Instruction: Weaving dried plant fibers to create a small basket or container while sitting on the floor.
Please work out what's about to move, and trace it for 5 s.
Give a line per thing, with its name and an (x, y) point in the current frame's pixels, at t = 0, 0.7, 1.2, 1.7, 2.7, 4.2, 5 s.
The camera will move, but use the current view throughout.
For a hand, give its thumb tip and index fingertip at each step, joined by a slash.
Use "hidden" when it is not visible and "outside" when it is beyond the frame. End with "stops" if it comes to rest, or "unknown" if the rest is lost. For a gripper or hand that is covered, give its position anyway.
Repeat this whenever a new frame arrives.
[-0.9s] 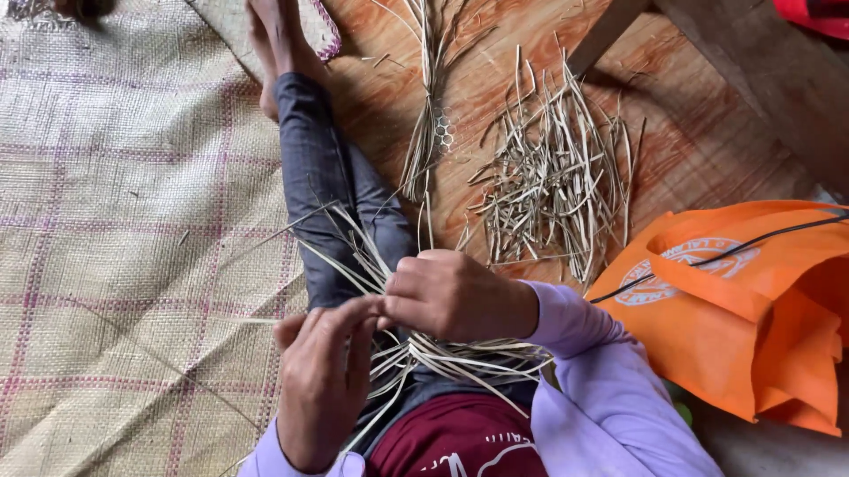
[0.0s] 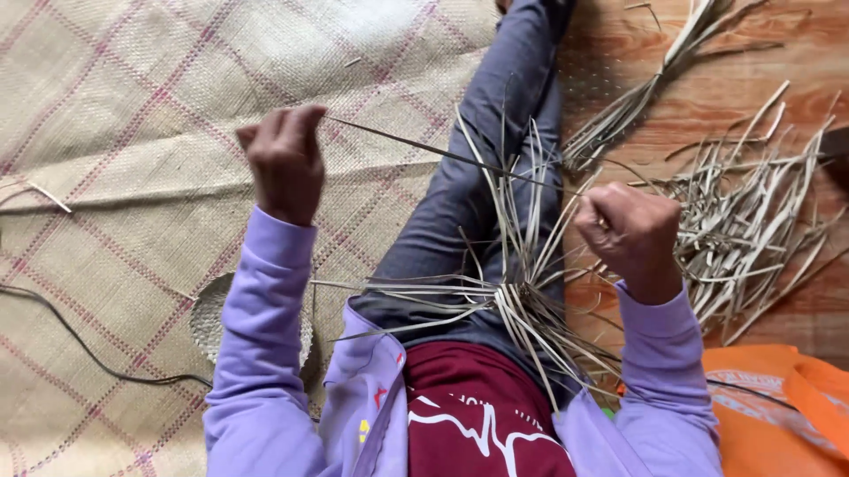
long thin dried fiber strip: (451, 155) (395, 170) (407, 215) (506, 208) (451, 195) (422, 212) (458, 169)
left hand: (311, 117)/(322, 115) (184, 137)/(185, 123) (524, 221)/(518, 221) (440, 211)/(438, 218) (552, 218)/(541, 223) (512, 233)/(525, 233) (429, 152)/(428, 152)
right hand: (586, 196)/(588, 207) (631, 201)/(628, 212) (520, 226)/(531, 237) (628, 186)/(624, 186) (549, 223)/(547, 213) (533, 247)/(533, 252) (593, 244)/(593, 250)

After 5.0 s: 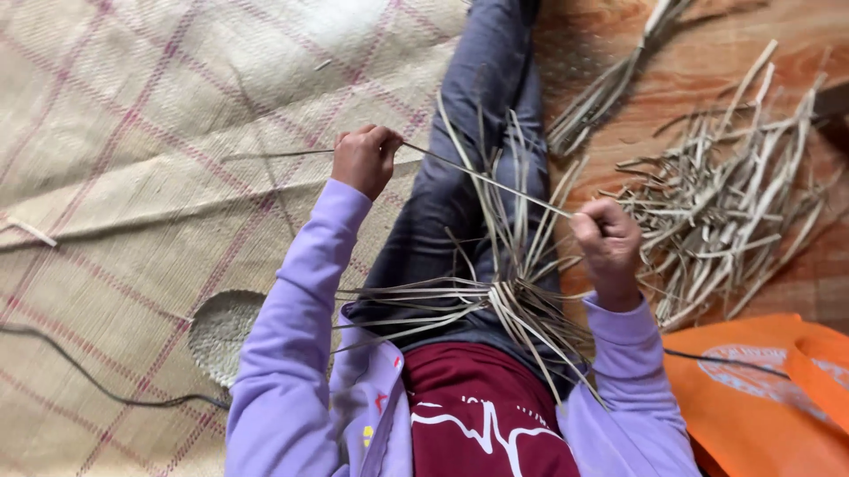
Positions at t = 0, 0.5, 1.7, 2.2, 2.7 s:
long thin dried fiber strip: (431, 155) (455, 163) (312, 109) stops
long dried fiber strip: hidden hidden (497, 262) (477, 214) (368, 196)
left hand: (398, 141)/(397, 141) (296, 139)/(298, 141) (495, 258)/(491, 259) (362, 238)/(367, 247) (201, 192)/(213, 197)
right hand: (575, 218)/(576, 225) (642, 198)/(646, 210) (503, 265)/(498, 263) (625, 178)/(626, 186) (734, 181)/(730, 189)

